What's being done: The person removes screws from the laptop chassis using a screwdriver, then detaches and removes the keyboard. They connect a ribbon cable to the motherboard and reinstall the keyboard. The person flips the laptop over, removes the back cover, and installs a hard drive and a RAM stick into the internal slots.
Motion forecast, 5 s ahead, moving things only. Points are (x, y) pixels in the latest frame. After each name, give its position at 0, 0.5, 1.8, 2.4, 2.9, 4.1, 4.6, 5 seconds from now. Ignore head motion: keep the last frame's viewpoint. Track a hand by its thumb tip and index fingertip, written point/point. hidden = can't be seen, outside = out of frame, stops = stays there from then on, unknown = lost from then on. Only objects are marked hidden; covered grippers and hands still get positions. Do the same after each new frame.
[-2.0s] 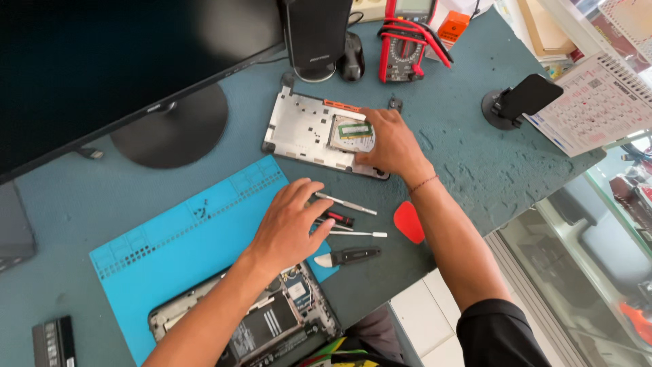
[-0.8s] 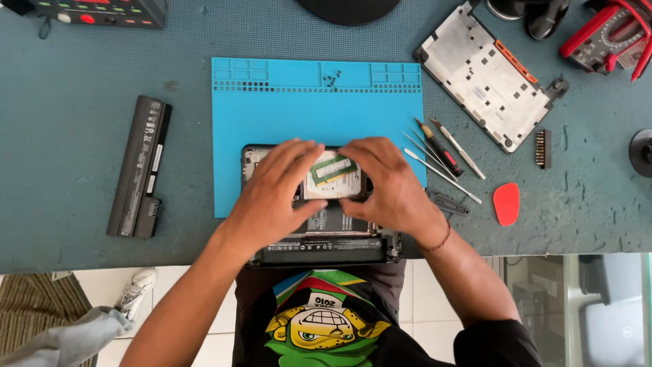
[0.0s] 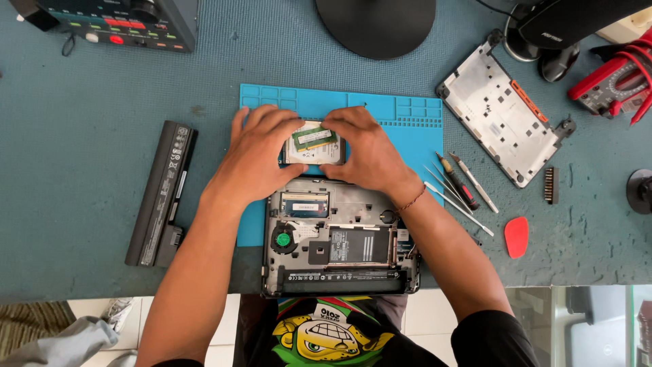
green RAM stick: (315, 138) (313, 137) (320, 233) (332, 245) (331, 245) (304, 212) stops
left hand: (304, 171)/(303, 126) (300, 160)/(301, 125) (312, 230)/(317, 224) (327, 268)/(326, 268) (320, 267)/(321, 269) (286, 218)/(290, 221) stops
right hand: (328, 166)/(325, 126) (329, 136)/(318, 124) (330, 233)/(319, 220) (342, 249)/(357, 228) (342, 253)/(352, 247) (322, 216)/(320, 220) stops

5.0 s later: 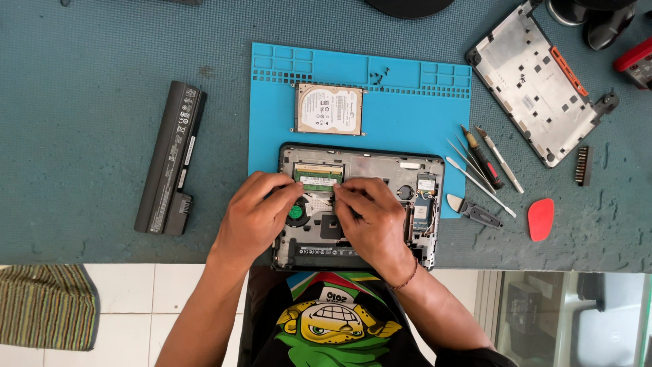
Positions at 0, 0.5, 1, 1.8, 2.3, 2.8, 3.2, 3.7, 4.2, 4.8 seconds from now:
left hand: (297, 185)/(302, 190) (303, 184)/(303, 184) (302, 184)/(300, 184) (310, 202)/(306, 188) (322, 209)/(307, 188) (316, 210)/(307, 182) (361, 218)/(361, 216) (396, 225)/(392, 205) (395, 221)/(392, 200) (399, 223)/(394, 191)
right hand: (339, 189)/(335, 190) (340, 187)/(336, 187) (343, 188)/(340, 186) (342, 188)/(338, 185) (342, 189)/(337, 188) (361, 227)/(365, 215) (458, 218)/(458, 217) (451, 216)/(452, 217) (468, 210)/(462, 211) (462, 208)/(458, 209)

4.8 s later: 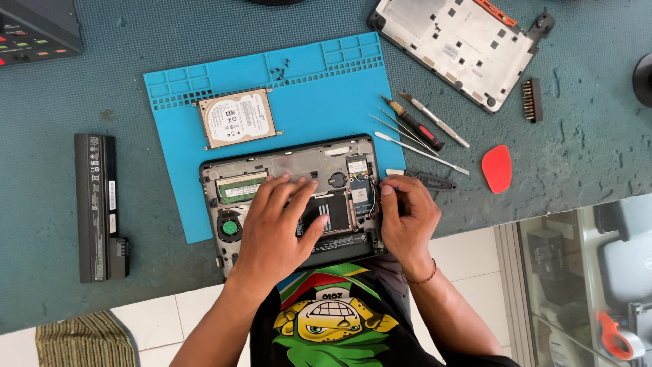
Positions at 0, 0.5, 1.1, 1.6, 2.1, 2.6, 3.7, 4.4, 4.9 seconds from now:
black and red screwdriver with brass tip: (415, 124) (415, 124) (415, 124) (403, 120) (409, 116) (372, 182) (442, 29) (429, 111) (340, 214)
left hand: (326, 215)/(314, 184) (336, 213)/(321, 183) (346, 217)/(331, 182) (364, 216)/(351, 187) (362, 212)/(350, 179) (366, 216)/(353, 165) (406, 133)/(406, 92) (393, 162)/(393, 124) (320, 213)/(323, 195)
right hand: (388, 183)/(386, 185) (376, 189)/(379, 194) (381, 187)/(383, 190) (409, 128)/(412, 114) (416, 123)/(412, 106) (378, 186)/(366, 169) (447, 26)/(451, 25) (429, 103)/(424, 88) (346, 206)/(328, 202)

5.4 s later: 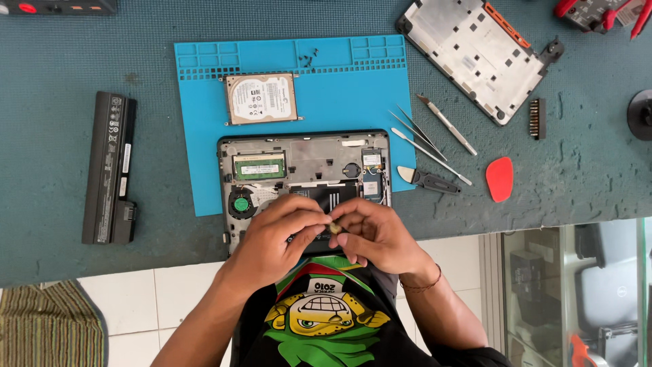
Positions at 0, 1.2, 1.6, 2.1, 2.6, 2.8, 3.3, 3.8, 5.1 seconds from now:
2.5-inch hard drive with white label: (262, 98) (262, 98) (262, 98) (262, 98) (262, 98) (260, 99) (260, 94) (275, 103) (373, 199)
black and red screwdriver with brass tip: (337, 230) (334, 235) (332, 231) (334, 222) (329, 108) (312, 89) (319, 82) (335, 105) (420, 212)
left hand: (321, 223)/(328, 220) (318, 229)/(318, 229) (315, 227)/(318, 225) (316, 221)/(323, 216) (239, 128)/(213, 103) (247, 117)/(220, 94) (232, 109)/(207, 87) (237, 126)/(215, 94) (312, 227)/(299, 191)
right hand: (340, 238)/(330, 218) (336, 242)/(324, 225) (336, 239)/(324, 222) (331, 231)/(325, 208) (309, 130)/(328, 121) (291, 114)/(312, 105) (287, 107)/(314, 97) (293, 134)/(324, 112) (375, 225)/(415, 220)

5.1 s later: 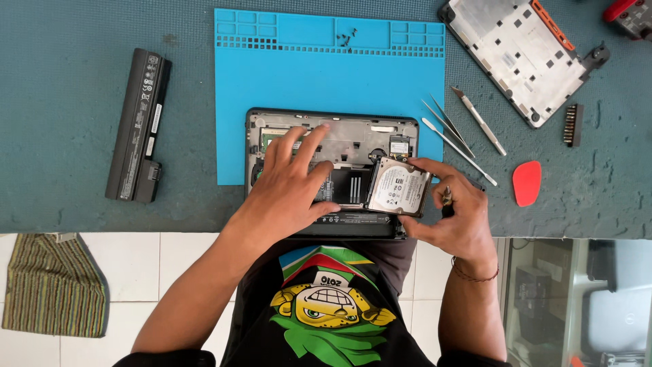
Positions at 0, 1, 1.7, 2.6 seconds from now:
2.5-inch hard drive with white label: (398, 187) (420, 182) (363, 192) (351, 192)
black and red screwdriver with brass tip: (447, 202) (468, 194) (409, 183) (406, 165)
black plastic flap with white print: (346, 187) (311, 214) (309, 230) (301, 233)
left hand: (333, 208)/(323, 171) (311, 189)/(317, 193) (327, 204)/(322, 187) (320, 195)/(308, 193)
right hand: (398, 211)/(442, 209) (425, 203)/(454, 200) (404, 182)/(395, 193) (400, 161)/(377, 182)

